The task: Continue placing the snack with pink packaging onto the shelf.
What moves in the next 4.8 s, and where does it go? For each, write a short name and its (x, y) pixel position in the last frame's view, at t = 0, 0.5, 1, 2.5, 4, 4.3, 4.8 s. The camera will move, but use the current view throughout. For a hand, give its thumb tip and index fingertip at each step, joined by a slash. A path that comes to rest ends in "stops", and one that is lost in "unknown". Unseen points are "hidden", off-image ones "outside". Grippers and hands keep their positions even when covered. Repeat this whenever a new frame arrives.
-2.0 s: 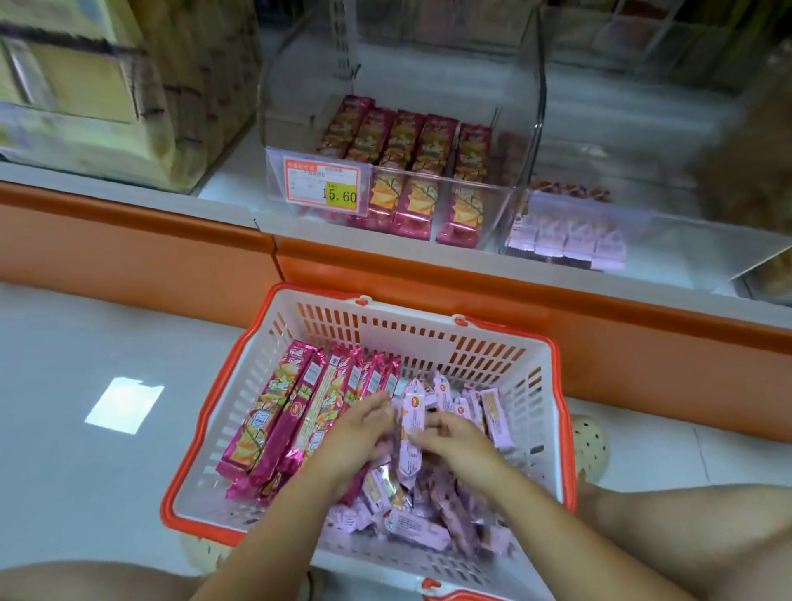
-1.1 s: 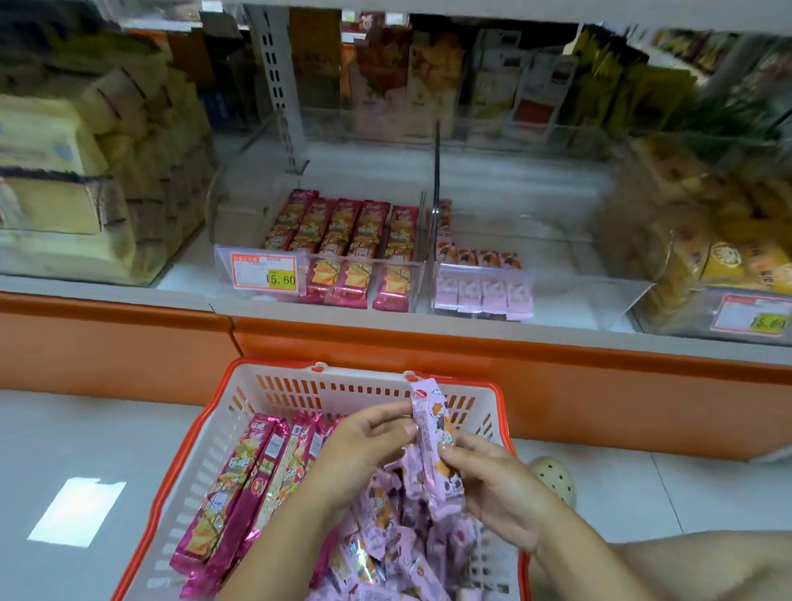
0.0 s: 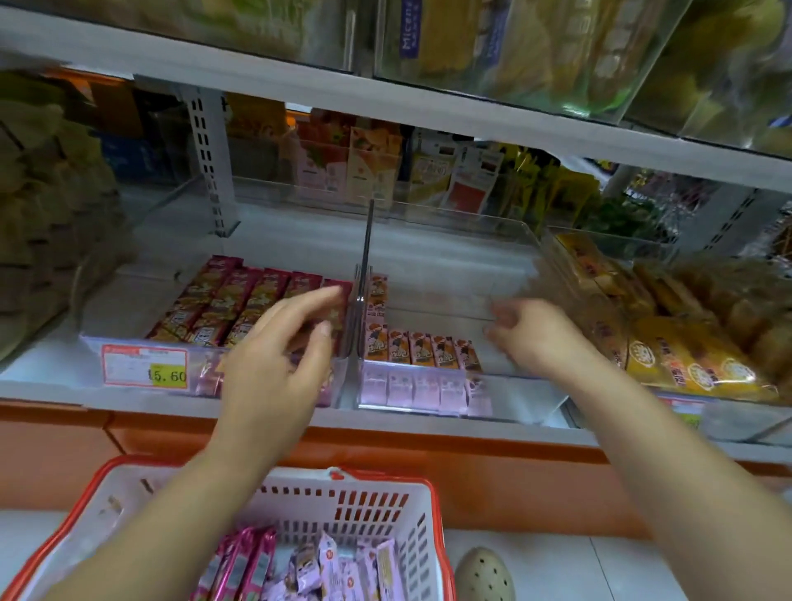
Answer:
light pink snack bar: hidden hidden outside (495, 353) (500, 377) stops
light pink snack bar: hidden hidden hidden hidden (310, 567) (302, 573) (310, 587)
left hand: (325, 324)/(341, 286) outside/(277, 589) outside/(275, 593) (362, 289)/(358, 261) outside/(229, 582) (258, 582)/(261, 573) (281, 562)/(292, 549)
right hand: (482, 326)/(486, 308) (369, 595)/(363, 569) outside/(353, 589) (494, 350)/(501, 344) (292, 575)/(308, 571) outside/(313, 569) outside

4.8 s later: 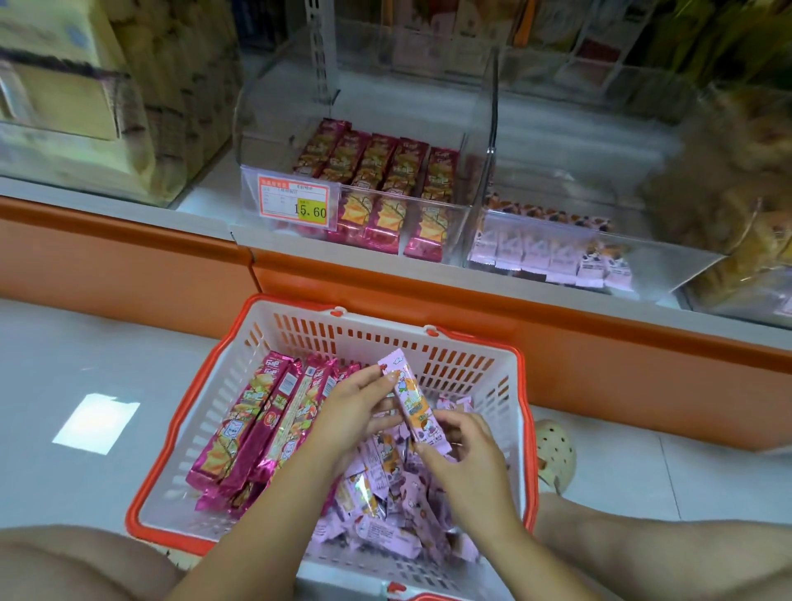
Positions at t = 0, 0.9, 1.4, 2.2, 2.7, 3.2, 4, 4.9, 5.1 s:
light pink snack bar: (415, 403) (683, 183) (635, 240) (644, 261) stops
light pink snack bar: hidden hidden hidden hidden hidden (412, 504) (442, 412) (526, 160) (509, 175)
left hand: (394, 380)/(401, 374) (516, 135)/(505, 75) (513, 131)/(511, 77) (504, 132)/(499, 72) (374, 428)/(383, 414) (371, 478)/(381, 468) (424, 456)/(424, 427) (511, 130)/(510, 80) (508, 135)/(503, 89)
right hand: (415, 446)/(426, 415) (661, 191)/(692, 202) (623, 251)/(657, 242) (654, 199)/(636, 172) (423, 473)/(431, 466) (408, 533)/(421, 521) (456, 404)/(451, 394) (513, 151)/(522, 158) (502, 170)/(509, 179)

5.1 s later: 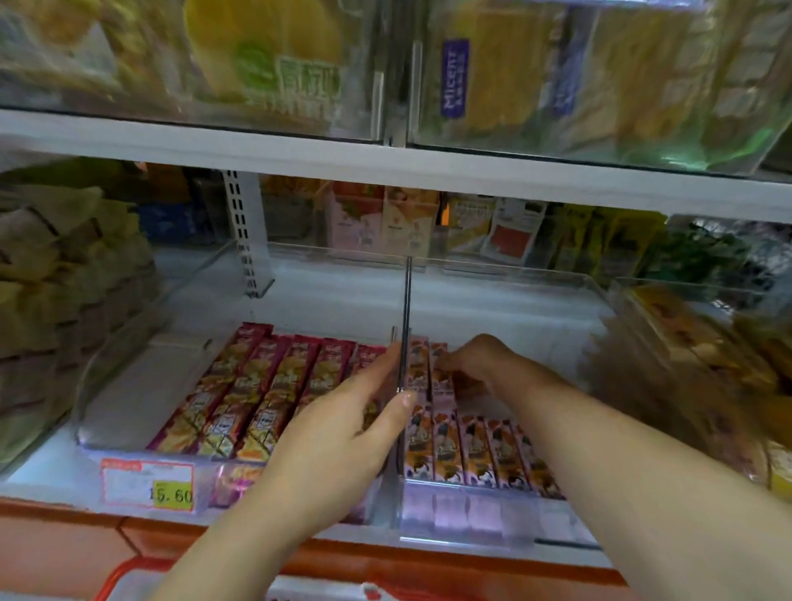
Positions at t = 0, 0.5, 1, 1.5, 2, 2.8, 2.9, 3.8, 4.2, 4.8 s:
light pink snack bar: hidden hidden outside outside outside (479, 364) (470, 378) stops
left hand: (411, 386)/(403, 328) (292, 495)/(308, 440) outside outside outside (399, 368)/(399, 336) (399, 366)/(403, 333) outside outside outside
right hand: (432, 368)/(442, 376) (493, 404)/(480, 368) outside outside outside (463, 354)/(477, 359) (456, 367)/(474, 372) outside outside outside

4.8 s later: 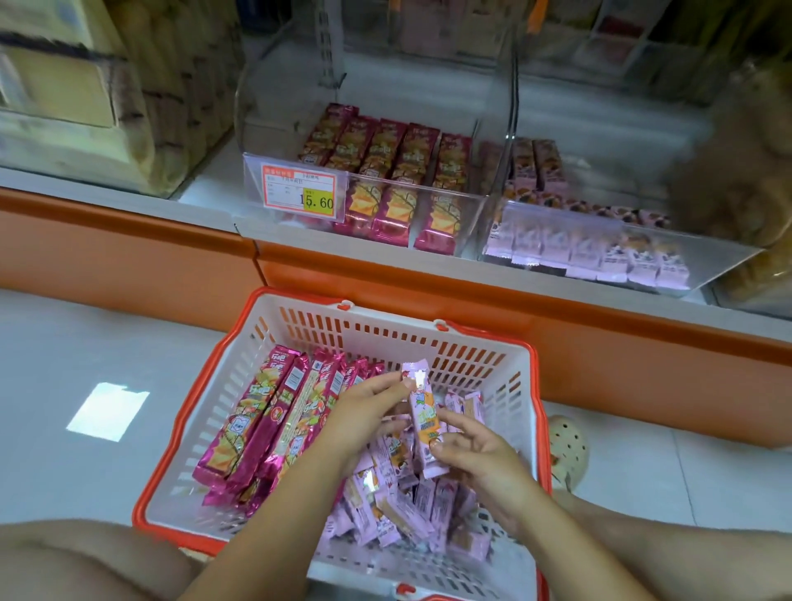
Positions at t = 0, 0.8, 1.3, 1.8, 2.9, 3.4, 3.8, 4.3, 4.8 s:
light pink snack bar: (424, 419) (673, 118) (582, 165) (567, 163) stops
light pink snack bar: hidden hidden hidden hidden (392, 499) (433, 415) (472, 407) (552, 309) (626, 147)
left hand: (411, 383)/(416, 379) (537, 98)/(536, 45) (531, 105)/(526, 48) (532, 106)/(527, 49) (355, 463)/(366, 452) (406, 444)/(413, 441) (455, 456)/(434, 441) (519, 393)/(513, 356) (531, 108)/(523, 84)
right hand: (430, 451)/(429, 412) (663, 137)/(665, 114) (577, 165)/(596, 177) (548, 178)/(568, 163) (389, 516)/(400, 494) (448, 404)/(440, 383) (486, 382)/(475, 369) (544, 326)/(560, 270) (612, 142)/(618, 143)

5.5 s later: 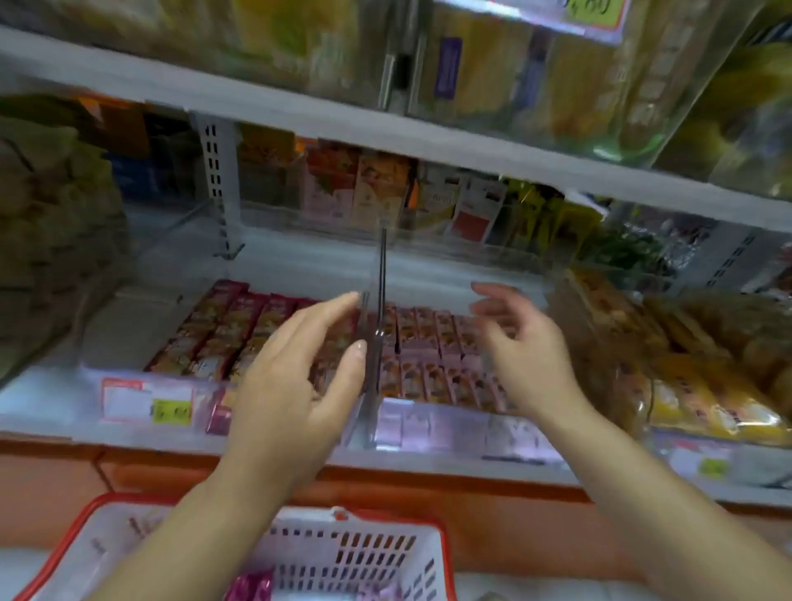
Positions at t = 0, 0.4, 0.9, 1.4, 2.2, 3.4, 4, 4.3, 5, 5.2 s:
light pink snack bar: hidden hidden outside outside (521, 315) (487, 353) stops
light pink snack bar: hidden hidden hidden hidden hidden hidden outside outside outside (372, 589)
left hand: (357, 341)/(357, 290) outside outside outside (399, 316)/(387, 268) (283, 548)/(299, 504) outside outside outside/(304, 584) (353, 561)/(346, 497)
right hand: (486, 317)/(474, 282) outside outside outside (518, 320)/(521, 310) (400, 572)/(389, 544) outside outside outside outside

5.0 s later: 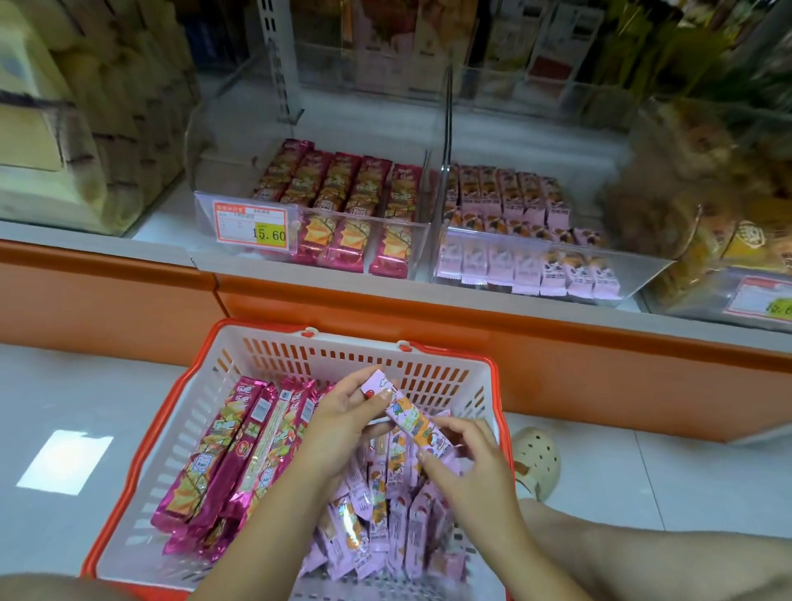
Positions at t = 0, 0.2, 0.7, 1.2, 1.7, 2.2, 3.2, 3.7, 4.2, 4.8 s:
light pink snack bar: (407, 415) (441, 357) (601, 155) (593, 193) (583, 202) (583, 202) (583, 202) (583, 202) (583, 202) hidden
light pink snack bar: hidden hidden hidden hidden hidden hidden (384, 445) (400, 429) (416, 440) (543, 105)
left hand: (387, 396)/(384, 371) (426, 337)/(419, 295) (459, 146)/(446, 103) (458, 137)/(450, 91) (426, 141)/(427, 92) (337, 483)/(346, 461) (377, 489)/(381, 464) (386, 451)/(401, 452) (398, 472)/(407, 456) (452, 152)/(446, 94)
right hand: (419, 454)/(427, 425) (453, 402)/(458, 371) (602, 159)/(611, 161) (580, 198)/(589, 199) (610, 160)/(603, 139) (417, 501)/(403, 483) (406, 433)/(404, 409) (421, 406)/(408, 399) (427, 398)/(414, 397) (536, 103)/(560, 78)

